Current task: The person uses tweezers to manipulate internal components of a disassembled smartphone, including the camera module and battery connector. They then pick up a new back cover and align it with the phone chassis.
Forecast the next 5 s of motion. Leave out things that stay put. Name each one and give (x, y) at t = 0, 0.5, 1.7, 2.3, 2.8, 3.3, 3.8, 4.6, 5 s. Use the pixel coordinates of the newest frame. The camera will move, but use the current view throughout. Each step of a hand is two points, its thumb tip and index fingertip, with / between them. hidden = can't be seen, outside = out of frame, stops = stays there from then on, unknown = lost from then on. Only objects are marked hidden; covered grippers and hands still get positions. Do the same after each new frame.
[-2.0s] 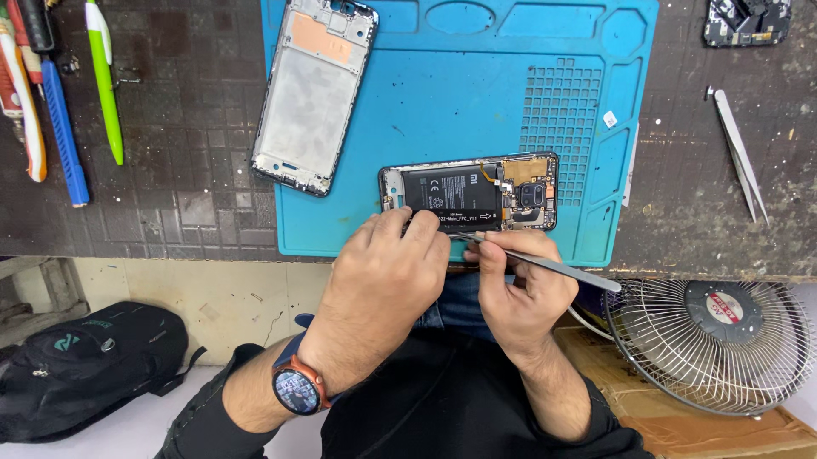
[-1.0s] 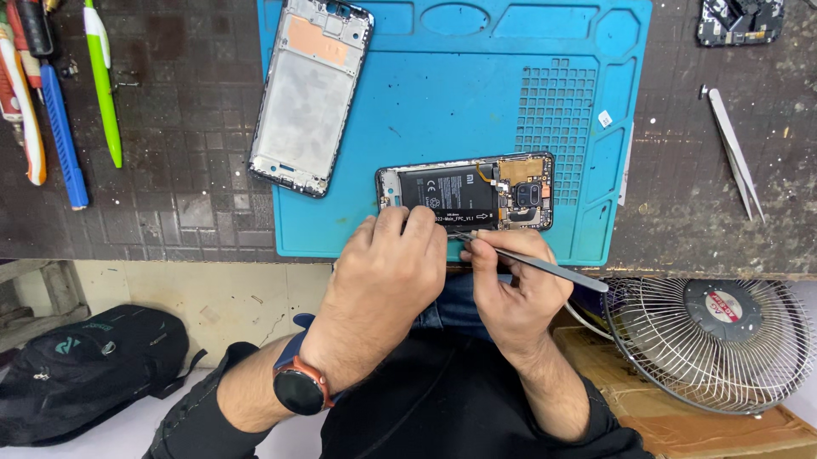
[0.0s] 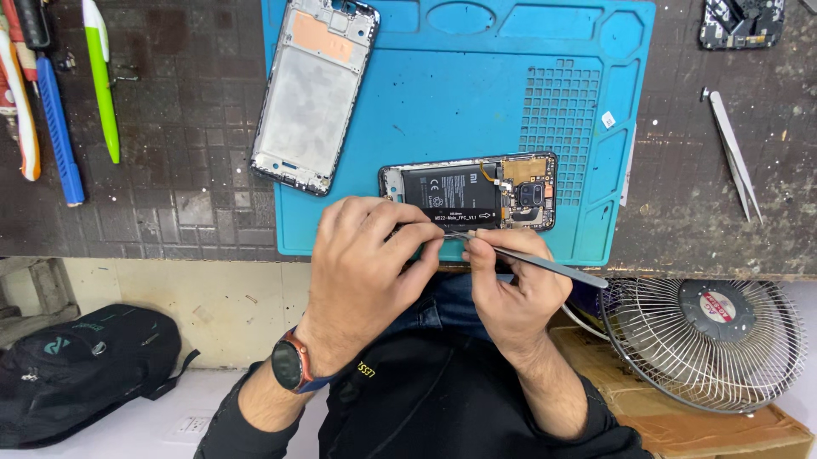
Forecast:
metal tweezers: (529, 260) (526, 258) (518, 259) (513, 261) (512, 260) (506, 265) (511, 256) (510, 253) (506, 262)
left hand: (435, 242)/(429, 230) (432, 244)/(428, 235) (429, 247)/(424, 235) (427, 247)/(421, 236) (424, 246)/(421, 235) (419, 247)/(419, 237) (417, 242)/(418, 229) stops
right hand: (473, 235)/(484, 231) (471, 234)/(481, 231) (462, 236)/(475, 234) (457, 236)/(468, 235) (453, 235)/(464, 234) (446, 238)/(457, 234) (464, 241)/(475, 232) (461, 237)/(474, 230) (453, 241)/(467, 233)

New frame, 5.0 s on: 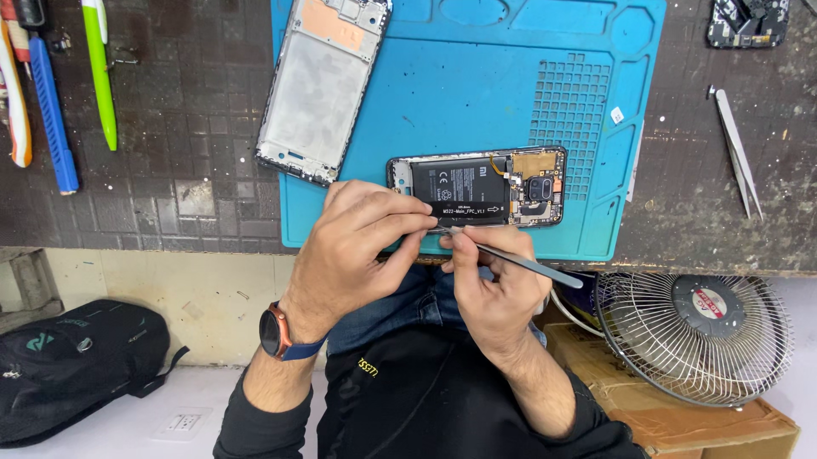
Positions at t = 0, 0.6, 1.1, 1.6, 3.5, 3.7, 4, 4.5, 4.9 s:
metal tweezers: (511, 258) (510, 253) (506, 255) (497, 257) (498, 257) (500, 255) (498, 256) (493, 254) (487, 260)
left hand: (422, 234)/(426, 221) (416, 236)/(427, 223) (407, 239)/(425, 224) (399, 240)/(423, 222) (412, 234)/(425, 219) stops
right hand: (458, 235)/(472, 228) (456, 234)/(472, 228) (453, 236)/(468, 229) (441, 238)/(457, 230) (447, 238)/(462, 228) (447, 237)/(463, 228) (445, 238)/(461, 229) (437, 234)/(450, 226) (432, 238)/(447, 230)

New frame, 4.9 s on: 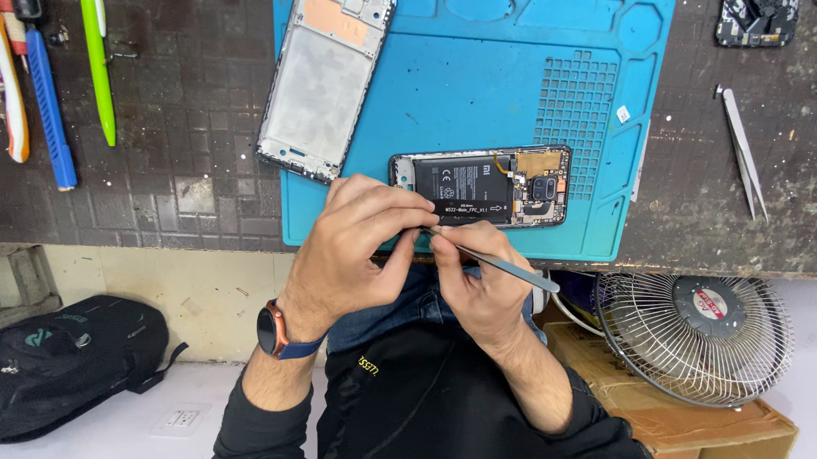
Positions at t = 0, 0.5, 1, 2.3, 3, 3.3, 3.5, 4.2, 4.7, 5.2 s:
metal tweezers: (490, 259) (492, 254) (490, 256) (481, 287) (477, 291) (475, 294) stops
left hand: (415, 230)/(427, 219) (408, 229)/(426, 218) (403, 231)/(425, 220) (403, 226)/(424, 207) (406, 226)/(424, 207) (407, 226)/(425, 207) (411, 226)/(425, 208) (409, 223)/(425, 207) stops
right hand: (434, 236)/(449, 228) (433, 235)/(447, 227) (431, 236)/(446, 229) (433, 253)/(448, 251) (432, 252)/(447, 255) (430, 254)/(446, 257) (429, 254)/(445, 258) (430, 254)/(450, 259) stops

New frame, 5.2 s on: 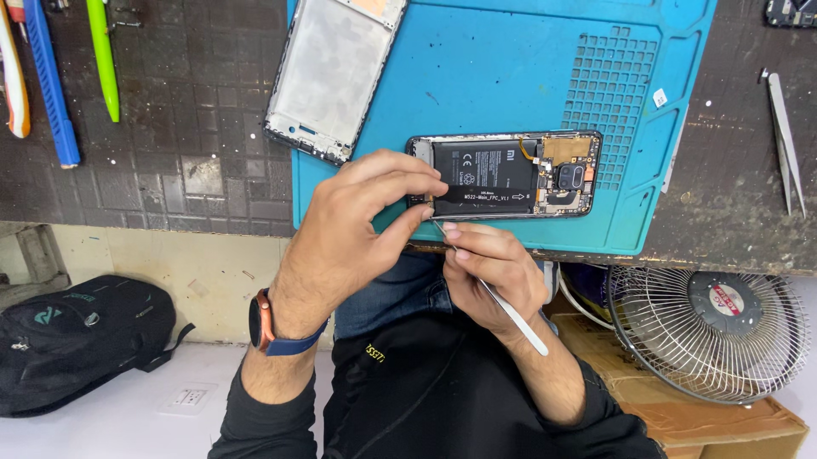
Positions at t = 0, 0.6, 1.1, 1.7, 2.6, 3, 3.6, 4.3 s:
metal tweezers: (490, 288) (495, 280) (505, 267) (517, 253) (505, 263) (508, 253) (505, 253) (503, 247)
right hand: (441, 245)/(465, 252) (447, 237)/(467, 243) (452, 233)/(472, 233) (464, 232)/(483, 221) (454, 230)/(473, 227) (455, 227)/(476, 222) (451, 226)/(473, 221) (448, 223)/(468, 220)

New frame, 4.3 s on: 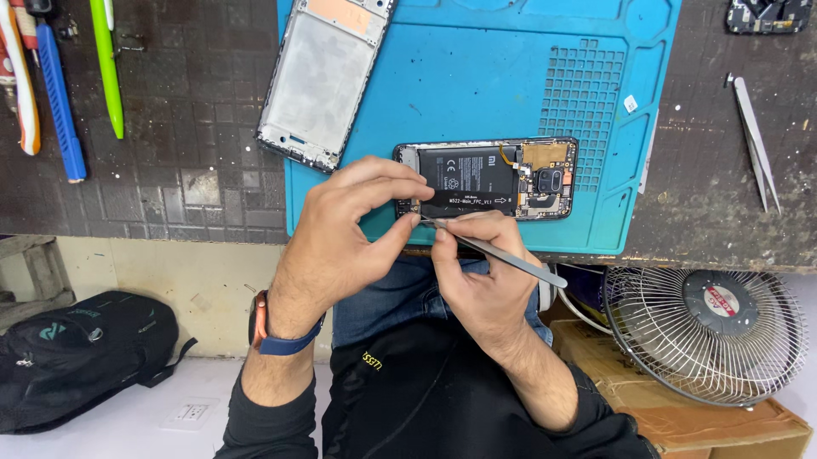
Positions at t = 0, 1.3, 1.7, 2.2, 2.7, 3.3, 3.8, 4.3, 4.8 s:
metal tweezers: (493, 251) (503, 250) (495, 256) (501, 257) (745, 270) (748, 158) (744, 148) (745, 160) (745, 160)
left hand: (413, 217)/(426, 191) (410, 215)/(424, 190) (411, 216)/(425, 191) (412, 214)/(426, 190) (420, 204)/(431, 180) (534, 228)/(542, 161) (531, 223)/(545, 158) stops
right hand: (440, 230)/(458, 226) (446, 229)/(462, 220) (441, 229)/(454, 223) (445, 235)/(458, 228) (683, 257)/(679, 245) (708, 189)/(757, 153) (706, 191)/(733, 166) (556, 233)/(567, 199) (546, 227)/(559, 194)

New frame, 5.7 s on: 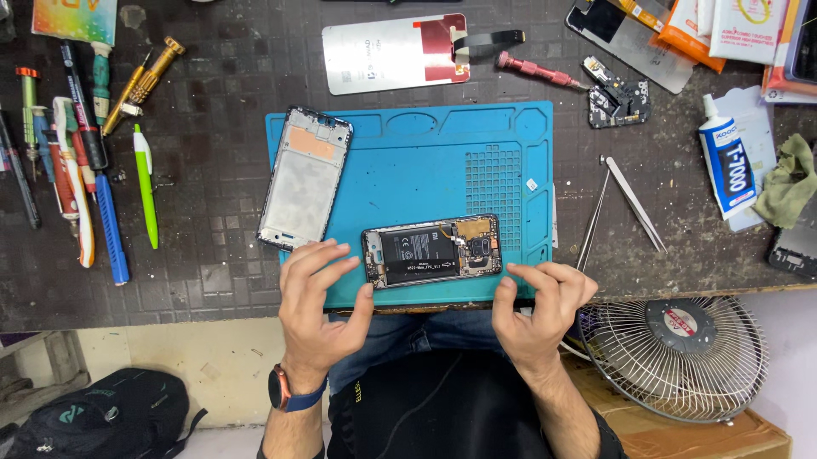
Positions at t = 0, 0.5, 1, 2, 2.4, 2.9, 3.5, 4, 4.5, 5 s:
replacement phone screen panel with silver back: (396, 54) (396, 54) (396, 54) (395, 61) (369, 72) (467, 281) (491, 322) (489, 318) (546, 299) (629, 285)
left hand: (366, 284)/(352, 261) (356, 280)/(347, 268) (355, 290)/(345, 279) (356, 294)/(350, 281) (357, 291)/(346, 278) (389, 290)/(363, 261) (441, 307)/(435, 292) (445, 297)/(442, 289) (437, 278)/(428, 260) (441, 286)/(436, 209)
right hand: (508, 278)/(514, 270) (507, 282)/(518, 274) (458, 139)/(454, 86) (439, 96)/(430, 12) (400, 60)/(404, 43) (507, 285)/(512, 264) (536, 335)/(540, 313) (533, 330)/(538, 309) (586, 319)/(584, 306) (641, 302)/(634, 292)

